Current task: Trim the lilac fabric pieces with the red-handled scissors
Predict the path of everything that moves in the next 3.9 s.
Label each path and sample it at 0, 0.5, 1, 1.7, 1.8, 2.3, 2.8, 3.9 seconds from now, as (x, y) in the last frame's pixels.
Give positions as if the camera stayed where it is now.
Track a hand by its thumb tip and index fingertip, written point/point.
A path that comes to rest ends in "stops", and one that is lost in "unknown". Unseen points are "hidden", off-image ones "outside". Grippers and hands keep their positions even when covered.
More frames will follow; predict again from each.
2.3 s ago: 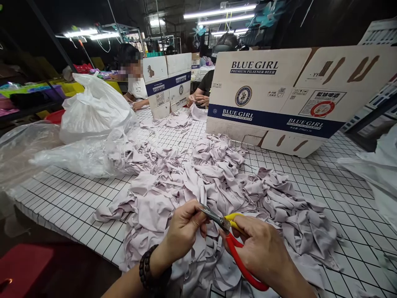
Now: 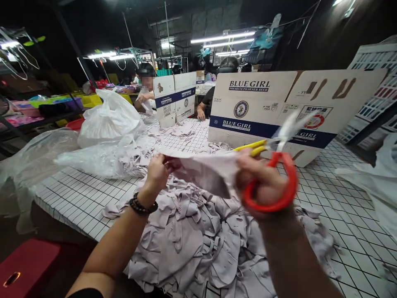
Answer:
scissors with red and yellow handles: (274, 157) (207, 199) (212, 212) (207, 210) (194, 213) (190, 206) (204, 223) (205, 225)
lilac fabric piece: (205, 171) (170, 193) (174, 201) (175, 201) (172, 200) (166, 196) (170, 197) (171, 198)
left hand: (166, 153)/(169, 154) (156, 178)/(156, 176) (195, 224)/(199, 219) (187, 217)/(194, 220) (183, 217)/(191, 221) (174, 207)/(180, 218) (182, 211)/(185, 223) (184, 212)/(186, 225)
right hand: (232, 160)/(236, 161) (199, 202)/(201, 200) (209, 211)/(211, 212) (192, 215)/(194, 207) (182, 217)/(183, 207) (175, 212)/(181, 211) (197, 226)/(204, 223) (200, 223)/(213, 228)

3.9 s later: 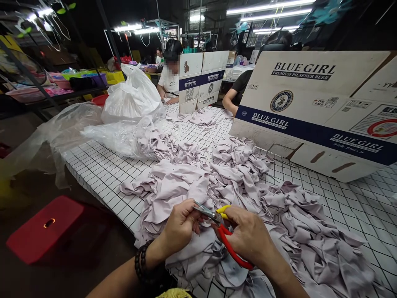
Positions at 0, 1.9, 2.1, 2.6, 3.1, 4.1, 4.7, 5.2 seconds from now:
scissors with red and yellow handles: (222, 225) (268, 229) (271, 228) (256, 204) (250, 185) (230, 177) (223, 216) (230, 208)
lilac fabric piece: hidden (234, 171) (232, 172) (219, 203) (215, 193) (207, 188) (206, 189) (212, 186)
left hand: (203, 208)/(203, 222) (230, 159)/(228, 156) (218, 172)/(220, 171) (224, 244)/(213, 224) (233, 240)/(230, 227) (215, 235)/(218, 241) (205, 220)/(207, 231) (217, 212)/(227, 227)
right hand: (217, 222)/(231, 231) (245, 227)/(253, 237) (249, 222)/(256, 234) (233, 198)/(239, 200) (227, 182)/(232, 182) (214, 181)/(223, 180) (203, 221)/(211, 217) (209, 209)/(216, 207)

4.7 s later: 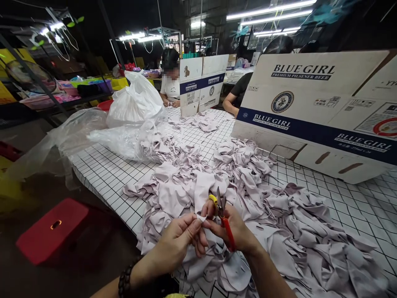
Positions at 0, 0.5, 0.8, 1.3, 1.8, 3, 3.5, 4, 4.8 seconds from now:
scissors with red and yellow handles: (223, 218) (230, 210) (245, 232) (237, 236) (237, 236) (236, 237) (235, 236) (220, 190) (247, 171)
lilac fabric piece: (206, 190) (211, 187) (213, 190) (216, 192) (215, 191) (215, 189) (214, 190) (202, 188) (199, 192)
left hand: (204, 221)/(207, 233) (216, 213)/(226, 228) (215, 207)/(218, 222) (212, 216)/(214, 228) (215, 215)/(215, 230) (214, 213)/(218, 230) (217, 210)/(215, 229) (192, 192)/(196, 208) (172, 160)/(171, 168)
right hand: (203, 223)/(211, 219) (209, 211)/(216, 209) (224, 227)/(234, 225) (231, 232)/(240, 235) (231, 234)/(245, 243) (227, 236)/(243, 246) (225, 234)/(245, 245) (209, 197)/(213, 188) (231, 176)/(240, 174)

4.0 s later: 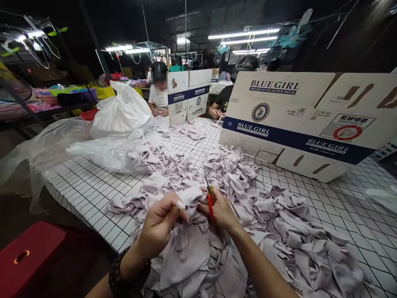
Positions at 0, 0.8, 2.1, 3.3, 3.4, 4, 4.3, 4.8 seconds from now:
scissors with red and yellow handles: (210, 199) (235, 178) (238, 230) (197, 206) (200, 211) (219, 233) (216, 234) (216, 237)
lilac fabric piece: (192, 199) (190, 202) (184, 196) (171, 193) stops
left hand: (181, 205)/(186, 222) (161, 172)/(160, 179) (226, 184)/(214, 175) (181, 221)/(187, 226) (181, 216)/(188, 222) (194, 216)/(195, 232) (195, 220)/(195, 235) (195, 224)/(199, 235)
right hand: (200, 207)/(203, 196) (220, 184)/(228, 181) (215, 230)/(220, 229) (192, 211)/(193, 209) (192, 213)/(195, 210) (206, 241)/(220, 234) (205, 239)/(217, 235) (205, 238)/(219, 237)

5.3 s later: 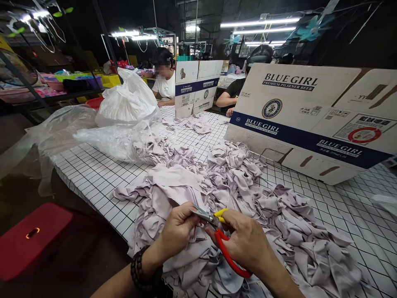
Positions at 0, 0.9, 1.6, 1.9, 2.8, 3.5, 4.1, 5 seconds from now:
scissors with red and yellow handles: (220, 229) (218, 209) (261, 226) (244, 220) (330, 237) (209, 198) (207, 186) (221, 225)
lilac fabric piece: (177, 184) (180, 187) (196, 135) (200, 122) (200, 122) hidden hidden hidden
lilac fabric piece: hidden hidden hidden (193, 176) (198, 194) (185, 192) (182, 189) (187, 188)
left hand: (202, 213)/(201, 225) (183, 225)/(190, 207) unknown
right hand: (210, 227)/(227, 234) (197, 218)/(206, 209) (245, 227)/(243, 232) (227, 214)/(230, 217) (286, 234)/(289, 236) (196, 202)/(205, 204) (194, 184)/(199, 195) (208, 231)/(223, 228)

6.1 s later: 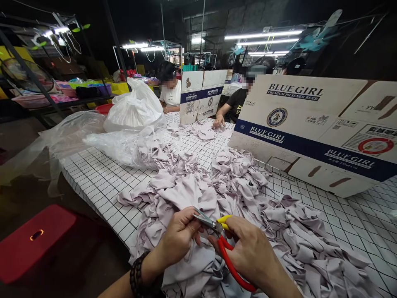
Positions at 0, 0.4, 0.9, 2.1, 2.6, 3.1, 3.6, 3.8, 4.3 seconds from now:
scissors with red and yellow handles: (223, 235) (222, 234) (214, 205) hidden (246, 161) (259, 223) (222, 205) (223, 210) (224, 213)
lilac fabric piece: (189, 195) (188, 196) (183, 196) (242, 165) (209, 169) (227, 204) (203, 190) (204, 197) (209, 196)
left hand: (206, 217)/(204, 230) (205, 217)/(205, 230) (189, 214)/(194, 228) (204, 88)/(211, 98) (242, 113)/(246, 124) (220, 184)/(212, 197) (199, 202)/(196, 205) (206, 214)/(206, 218) (214, 211)/(217, 225)
right hand: (214, 236)/(230, 242) (211, 236)/(232, 243) (200, 216)/(201, 199) unknown

